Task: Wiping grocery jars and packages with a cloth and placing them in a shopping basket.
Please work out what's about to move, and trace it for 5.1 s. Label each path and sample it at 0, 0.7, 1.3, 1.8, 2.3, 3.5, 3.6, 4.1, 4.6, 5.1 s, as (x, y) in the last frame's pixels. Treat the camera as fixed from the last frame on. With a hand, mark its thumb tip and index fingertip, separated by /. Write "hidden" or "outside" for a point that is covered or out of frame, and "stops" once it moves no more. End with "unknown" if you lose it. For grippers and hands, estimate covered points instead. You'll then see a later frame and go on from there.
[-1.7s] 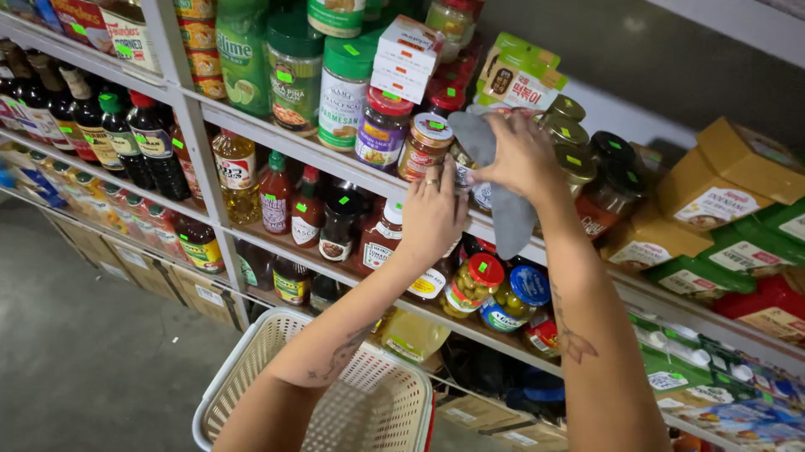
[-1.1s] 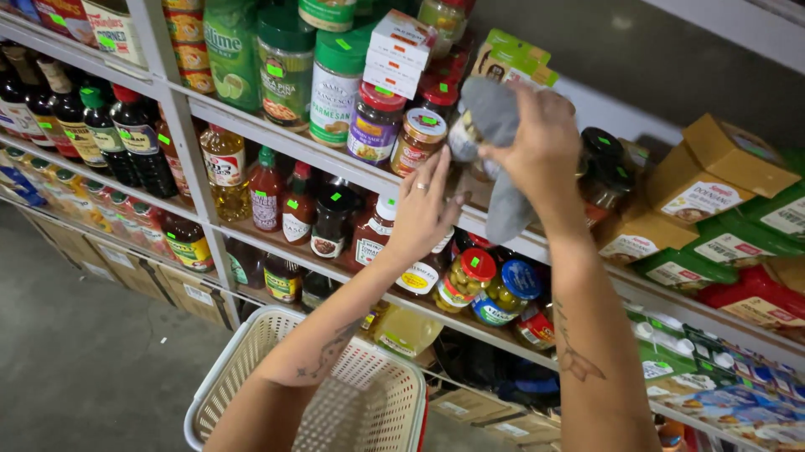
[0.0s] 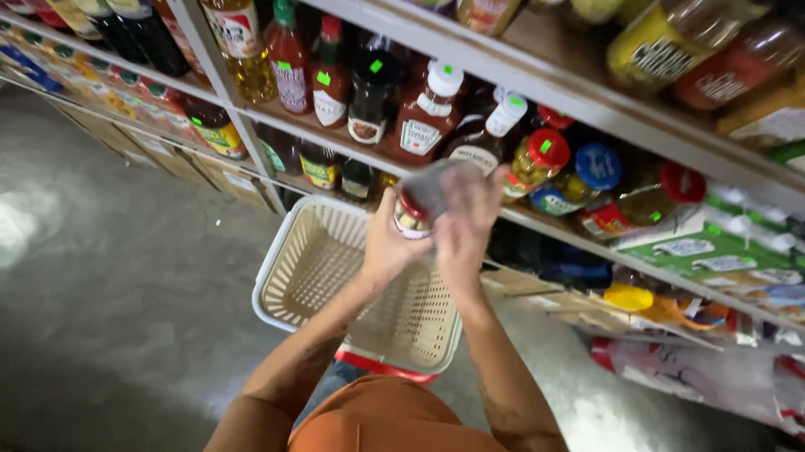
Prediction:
gray cloth: (434, 188) (437, 218) (455, 321) (459, 298) (462, 274) (506, 331) (504, 335) (600, 175) (595, 18) (575, 42)
pair of small red-lidded jars: (413, 213) (403, 222) (423, 291) (429, 316) (439, 312) stops
white plastic shopping basket: (361, 284) (361, 284) (361, 284) (361, 284) (361, 284) (446, 259) (440, 266) (494, 234) stops
left hand: (443, 234)/(417, 190) (413, 226)/(408, 218) (427, 301)/(419, 275) (422, 312)/(419, 305) (402, 236)/(402, 231) (360, 242)/(348, 235) (357, 245)/(342, 239) (524, 87)/(542, 34) outside outside
right hand: (440, 215)/(439, 185) (403, 262)/(422, 227) (434, 313)/(435, 277) (430, 322)/(429, 298) (460, 259)/(471, 245) (517, 309)/(531, 303) (517, 307)/(535, 303) (636, 138)/(648, 105) outside outside

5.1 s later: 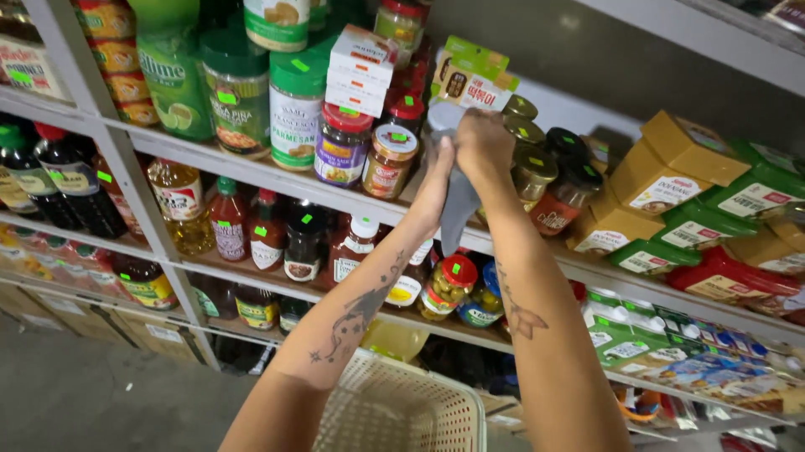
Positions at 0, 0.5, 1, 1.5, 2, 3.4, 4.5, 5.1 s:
gray cloth: (457, 207) (494, 302) outside outside hidden (477, 114) (422, 418) outside
pair of white-lidded jars with yellow labels: (445, 123) (513, 202) (369, 395) (366, 446) (366, 447) hidden (340, 432) (340, 432)
light green food pouch: (473, 79) hidden hidden hidden hidden (440, 81) (392, 360) (308, 436)
left hand: (442, 142)/(450, 135) (462, 248)/(447, 195) (364, 388)/(359, 380) (356, 411)/(351, 426) (363, 428)/(366, 420) (458, 128)/(434, 95) (373, 379)/(369, 358) (310, 435)/(313, 431)
right hand: (463, 136)/(470, 127) (510, 250)/(557, 209) (371, 423)/(393, 378) (361, 441)/(368, 428) (363, 442)/(364, 433) (459, 73)/(475, 42) (411, 362)/(418, 368) (335, 438)/(341, 439)

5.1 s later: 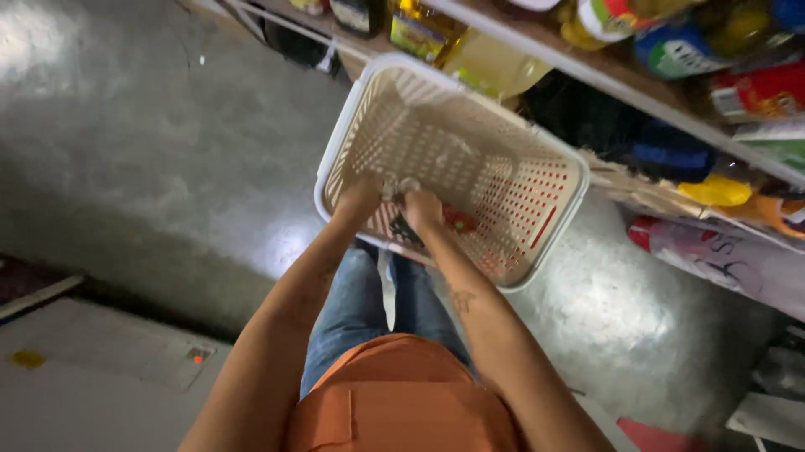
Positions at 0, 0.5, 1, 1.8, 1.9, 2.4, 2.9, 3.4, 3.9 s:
gray cloth: (405, 230) (576, 167) outside outside outside (478, 233) (459, 222) (458, 209) outside
light green food pouch: (375, 188) (372, 172) stops
gold-lidded jar with yellow label: outside outside outside outside outside (443, 165) (425, 185) (424, 181) (417, 172)
black-lidded jar with red label: hidden outside outside outside outside (486, 190) (480, 198) (479, 187) (484, 185)
left hand: (377, 188)/(380, 184) (516, 145)/(525, 122) unknown
right hand: (402, 198)/(408, 199) (615, 103)/(619, 93) unknown

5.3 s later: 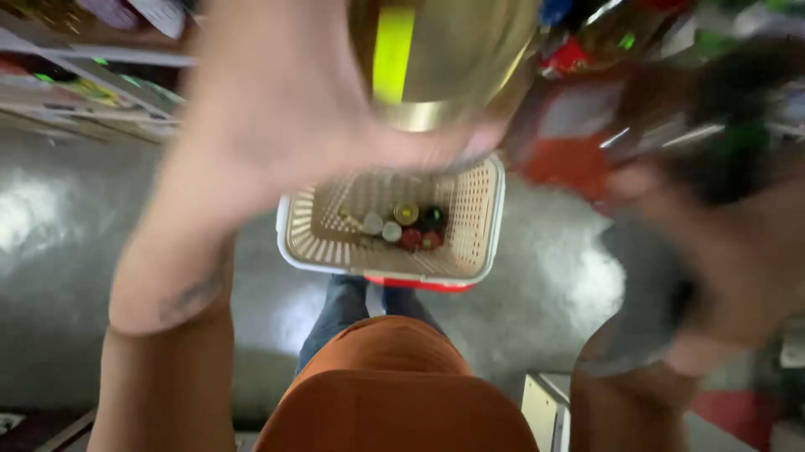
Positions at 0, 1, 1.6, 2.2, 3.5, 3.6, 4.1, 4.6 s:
gray cloth: hidden (416, 191) (415, 189) outside outside (615, 139) (406, 241) (407, 227)
gold-lidded jar with yellow label: hidden (388, 156) (386, 154) (377, 175) stops
black-lidded jar with red label: hidden (422, 160) (421, 155) (405, 179) stops
gold-lidded jar with yellow label: hidden hidden hidden hidden hidden outside (398, 196) (398, 184)

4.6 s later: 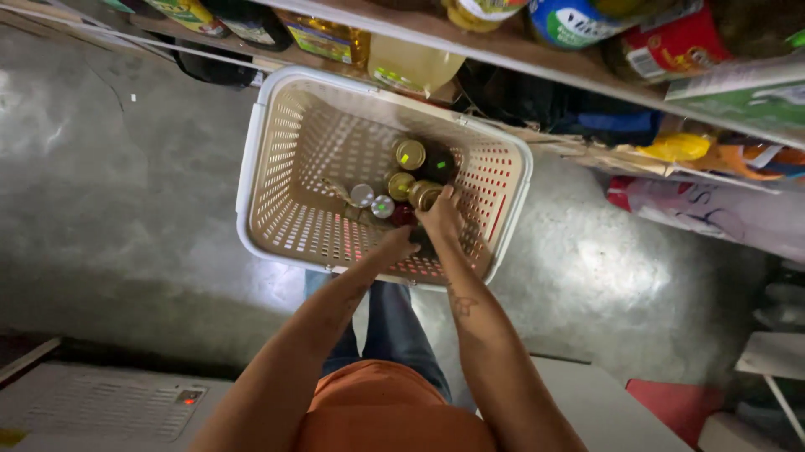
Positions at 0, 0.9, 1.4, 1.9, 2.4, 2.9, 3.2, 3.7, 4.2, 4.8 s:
gray cloth: (424, 241) hidden outside outside outside outside outside outside hidden outside
gold-lidded jar with yellow label: (425, 196) (406, 340) stops

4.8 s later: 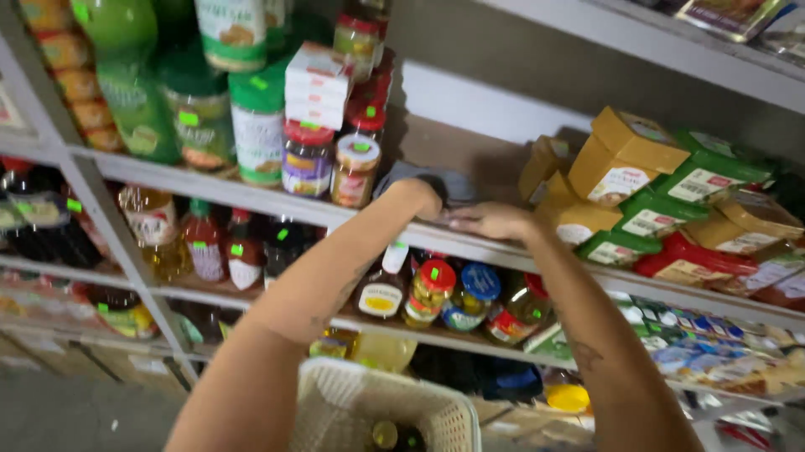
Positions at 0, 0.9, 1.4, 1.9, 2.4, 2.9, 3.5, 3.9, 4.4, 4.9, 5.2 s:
gray cloth: (434, 186) (418, 146) (441, 162) (448, 165) (433, 136) (423, 141) (417, 183) (429, 167) (432, 137) (437, 141) (438, 155)
left hand: (438, 217)/(432, 209) (406, 159)/(401, 157) (431, 188)/(427, 180) (462, 200)/(452, 194) (427, 151)/(417, 146) (421, 164)/(412, 154) (434, 209)/(417, 199) (429, 186)/(426, 180) (419, 147)/(412, 142) (429, 164)/(421, 153) (441, 187)/(434, 178)
right hand: (453, 226)/(445, 219) (439, 168)/(424, 163) (479, 199)/(452, 191) (483, 197)/(465, 193) (442, 147)/(445, 135) (449, 173)/(435, 161) (461, 220)/(429, 216) (457, 193)/(437, 188) (440, 149)/(439, 126) (468, 179)/(450, 168) (486, 200)/(452, 194)

